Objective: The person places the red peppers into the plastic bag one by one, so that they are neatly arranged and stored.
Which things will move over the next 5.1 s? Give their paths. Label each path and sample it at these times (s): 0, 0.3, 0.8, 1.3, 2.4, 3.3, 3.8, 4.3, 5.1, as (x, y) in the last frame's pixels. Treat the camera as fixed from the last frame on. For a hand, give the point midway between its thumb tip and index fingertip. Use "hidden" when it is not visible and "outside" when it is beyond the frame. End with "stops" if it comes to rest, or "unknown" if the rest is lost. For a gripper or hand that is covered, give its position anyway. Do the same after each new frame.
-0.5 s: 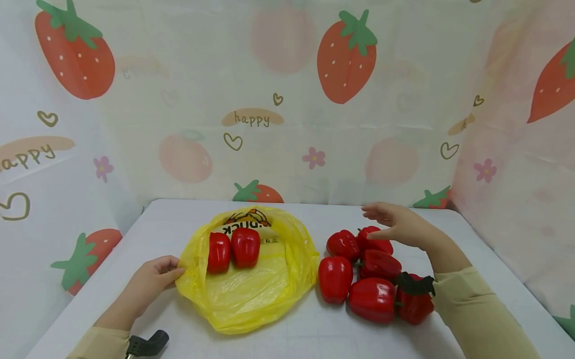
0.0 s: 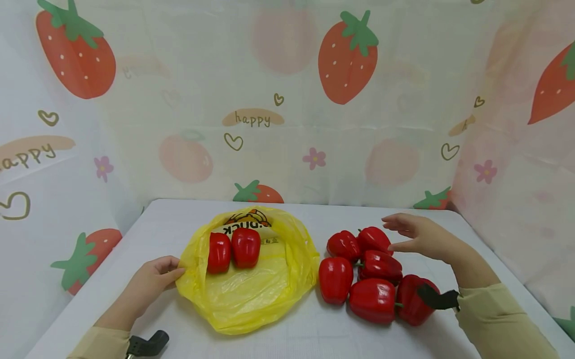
red bell pepper: (417, 300) (417, 300) (417, 300) (417, 300) (418, 286) (419, 268) stops
right hand: (374, 231) (384, 240) (396, 255) (399, 271) (403, 270) (405, 255) (407, 254) (410, 260) (411, 259)

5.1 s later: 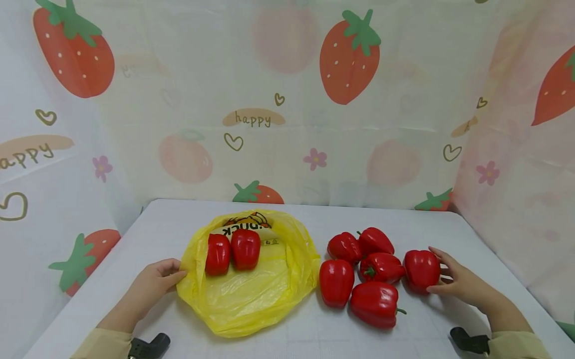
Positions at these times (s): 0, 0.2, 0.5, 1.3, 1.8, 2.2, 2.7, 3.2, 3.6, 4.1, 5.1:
red bell pepper: (421, 270) (421, 270) (420, 271) (422, 271) (428, 260) (425, 250) (408, 233) (385, 224) (359, 221) (328, 226) (285, 236)
right hand: (412, 261) (411, 262) (410, 262) (412, 262) (418, 252) (417, 243) (399, 228) (379, 219) (355, 217) (326, 220) (285, 230)

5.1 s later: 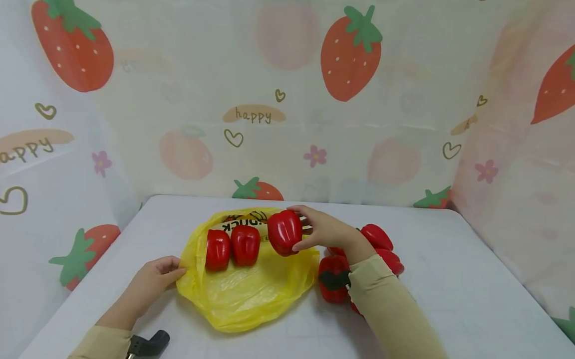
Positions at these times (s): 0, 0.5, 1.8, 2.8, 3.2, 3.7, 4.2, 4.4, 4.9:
red bell pepper: (285, 232) (275, 233) (274, 236) (275, 240) stops
right hand: (285, 226) (275, 226) (274, 228) (274, 233) (274, 232) (276, 229) (283, 226) (287, 224) (304, 216)

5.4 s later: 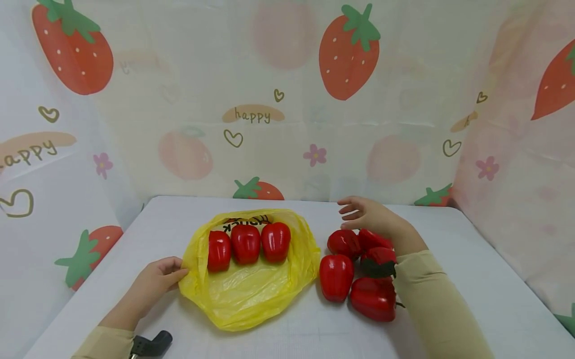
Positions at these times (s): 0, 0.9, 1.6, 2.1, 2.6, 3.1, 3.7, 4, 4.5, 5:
red bell pepper: (379, 261) (379, 261) (382, 265) (393, 270) (395, 270) (396, 270) (394, 269) (394, 269) (399, 262) (399, 243)
right hand: (331, 212) (358, 229) (367, 251) (379, 253) (388, 254) (390, 260) (388, 261) (388, 260) (393, 255) (392, 238)

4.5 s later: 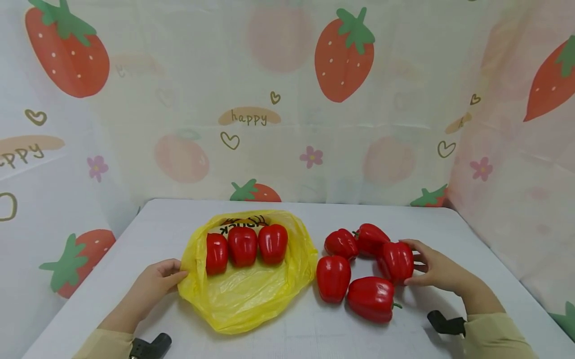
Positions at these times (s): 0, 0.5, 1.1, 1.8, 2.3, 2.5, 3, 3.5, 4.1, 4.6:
red bell pepper: (395, 262) (395, 243) (356, 229) (308, 225) (277, 228) (266, 232) (241, 245) (227, 261) (219, 276) (215, 281)
right hand: (390, 255) (389, 239) (354, 222) (309, 219) (279, 222) (267, 225) (245, 238) (232, 252) (225, 266) (222, 270)

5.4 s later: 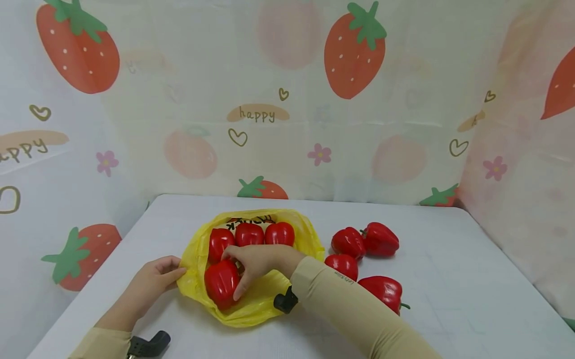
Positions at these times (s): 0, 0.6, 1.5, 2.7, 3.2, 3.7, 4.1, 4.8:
right hand: (229, 271) (233, 263) (260, 238) (331, 212) (358, 215) (364, 223) (363, 229) (374, 234)

